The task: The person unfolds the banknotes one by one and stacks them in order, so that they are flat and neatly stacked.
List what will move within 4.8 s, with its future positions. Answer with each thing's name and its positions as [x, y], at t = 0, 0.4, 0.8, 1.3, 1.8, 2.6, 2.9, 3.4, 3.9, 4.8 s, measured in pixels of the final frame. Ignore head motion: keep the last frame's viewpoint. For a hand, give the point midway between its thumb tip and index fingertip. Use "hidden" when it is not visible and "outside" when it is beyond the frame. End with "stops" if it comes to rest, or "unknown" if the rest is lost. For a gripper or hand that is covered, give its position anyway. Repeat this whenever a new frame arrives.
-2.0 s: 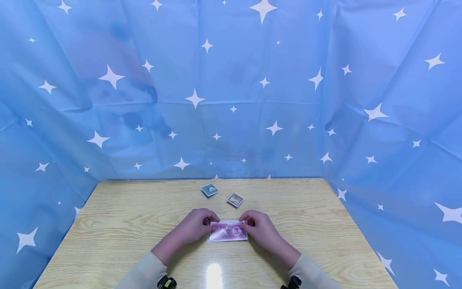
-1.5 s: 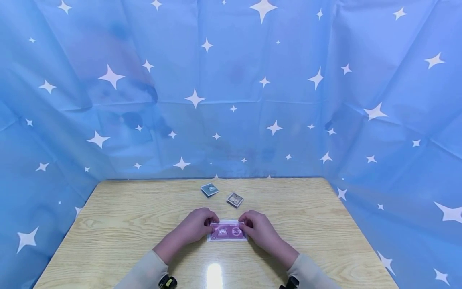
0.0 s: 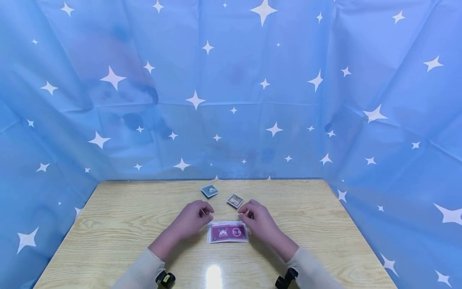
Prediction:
gray-green banknote: [209, 191] [209, 191] [209, 191] [208, 191] [208, 191] [209, 191] [210, 192] [212, 194] [219, 202] [223, 208]
left hand: [218, 216] [208, 193] [211, 189] [213, 193] [213, 193] [214, 194] [214, 192] [216, 189] [223, 196] [225, 203]
right hand: [245, 216] [233, 196] [222, 187] [216, 189] [217, 190] [218, 189] [219, 188] [221, 189] [229, 196] [235, 204]

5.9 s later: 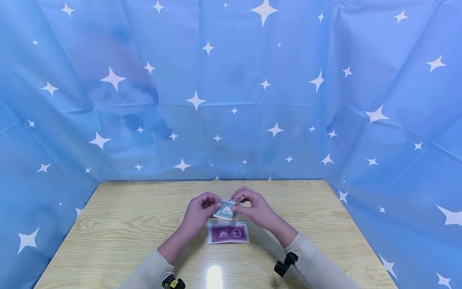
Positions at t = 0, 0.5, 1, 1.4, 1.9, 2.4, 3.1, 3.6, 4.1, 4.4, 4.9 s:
gray-green banknote: [226, 210] [230, 212] [229, 211] [228, 215] [227, 223] [228, 231] stops
left hand: [226, 203] [226, 204] [221, 205] [220, 208] [222, 219] [224, 225] [223, 228] [222, 229] [223, 226] [225, 221] [230, 205]
right hand: [238, 206] [238, 206] [241, 206] [245, 208] [244, 217] [244, 225] [243, 229] [243, 229] [243, 226] [245, 220] [247, 204]

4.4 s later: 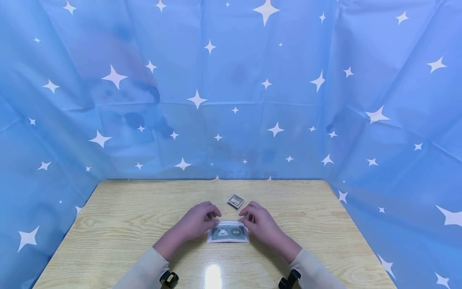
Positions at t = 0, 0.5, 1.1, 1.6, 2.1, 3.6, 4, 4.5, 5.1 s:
tan banknote: [235, 201] [235, 201] [235, 201] [235, 199] [235, 199] [234, 201] [232, 205] [230, 213] [228, 214]
left hand: [225, 220] [231, 204] [238, 199] [240, 202] [240, 201] [237, 198] [235, 199] [234, 208] [232, 209]
right hand: [246, 219] [247, 203] [243, 197] [240, 199] [240, 200] [243, 196] [243, 201] [241, 209] [239, 211]

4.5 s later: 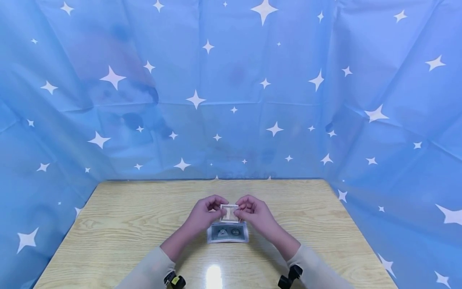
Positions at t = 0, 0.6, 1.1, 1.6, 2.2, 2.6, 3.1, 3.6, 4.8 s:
tan banknote: [230, 213] [227, 214] [226, 216] [227, 218] [227, 218] [226, 217] [228, 216] [230, 217] [229, 224]
left hand: [233, 208] [231, 209] [231, 211] [232, 211] [230, 210] [230, 210] [228, 211] [227, 211] [224, 221]

